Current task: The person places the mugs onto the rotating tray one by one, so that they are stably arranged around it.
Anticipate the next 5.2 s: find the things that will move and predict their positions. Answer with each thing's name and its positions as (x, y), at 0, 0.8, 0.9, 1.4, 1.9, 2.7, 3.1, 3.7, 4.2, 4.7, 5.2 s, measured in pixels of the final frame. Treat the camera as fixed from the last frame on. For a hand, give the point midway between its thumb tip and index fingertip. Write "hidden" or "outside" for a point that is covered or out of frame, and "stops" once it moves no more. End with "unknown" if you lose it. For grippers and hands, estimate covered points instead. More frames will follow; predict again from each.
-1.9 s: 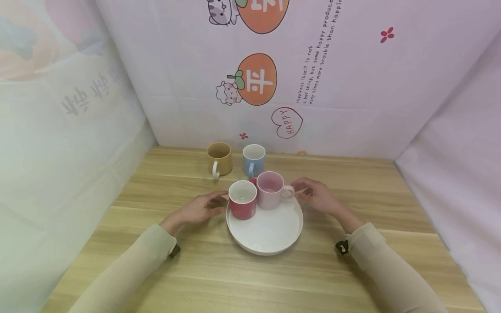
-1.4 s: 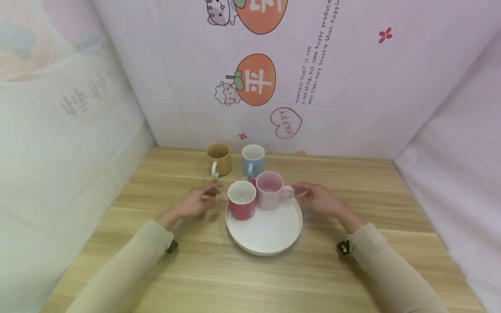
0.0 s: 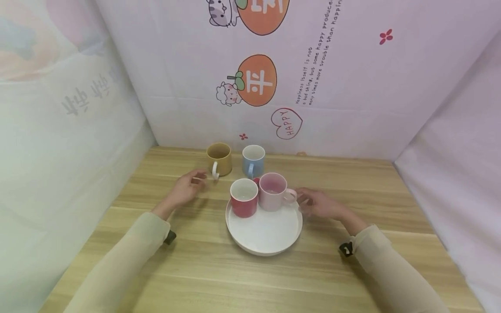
left hand: (211, 177) (211, 173) (212, 172) (215, 170) (219, 169) (220, 170) (218, 169) stops

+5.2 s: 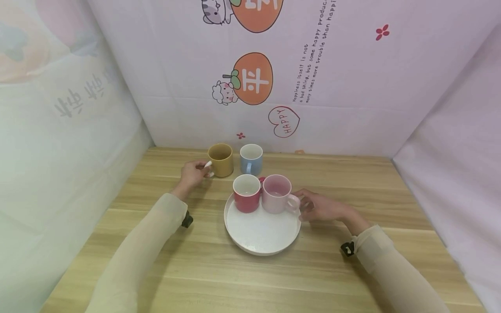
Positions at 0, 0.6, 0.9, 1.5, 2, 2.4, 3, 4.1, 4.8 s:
yellow mug with white handle: (221, 161) (220, 161) (221, 161) (219, 164) (217, 165) (215, 168) (213, 174) (214, 187) (225, 200)
left hand: (214, 166) (213, 166) (212, 166) (210, 168) (207, 171) (204, 172) (200, 179) (200, 193) (209, 205)

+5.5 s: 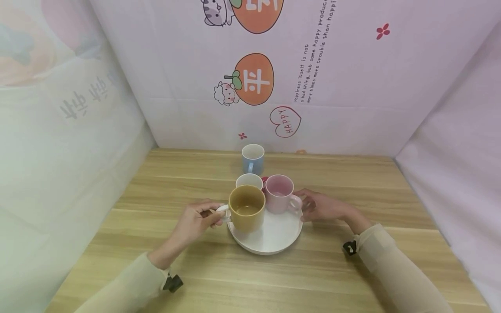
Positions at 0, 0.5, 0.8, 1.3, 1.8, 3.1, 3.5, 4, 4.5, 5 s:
yellow mug with white handle: (247, 208) (262, 211) (267, 214) (273, 218) (276, 222) (279, 220) (284, 221) stops
left hand: (230, 211) (245, 214) (251, 215) (257, 219) (261, 222) (260, 222) (265, 227) (271, 231) (274, 233) (262, 220)

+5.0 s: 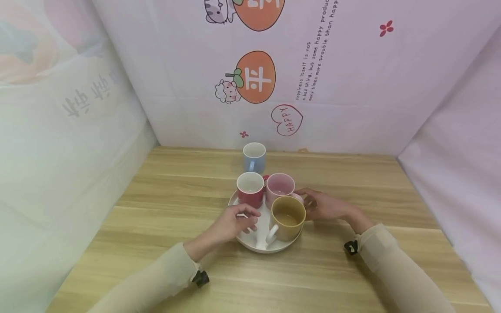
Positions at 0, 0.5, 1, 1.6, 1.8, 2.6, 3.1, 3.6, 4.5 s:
left hand: (263, 219) (257, 211) (248, 202) (236, 191) (234, 188) (234, 176) (238, 171) (243, 170) (250, 167)

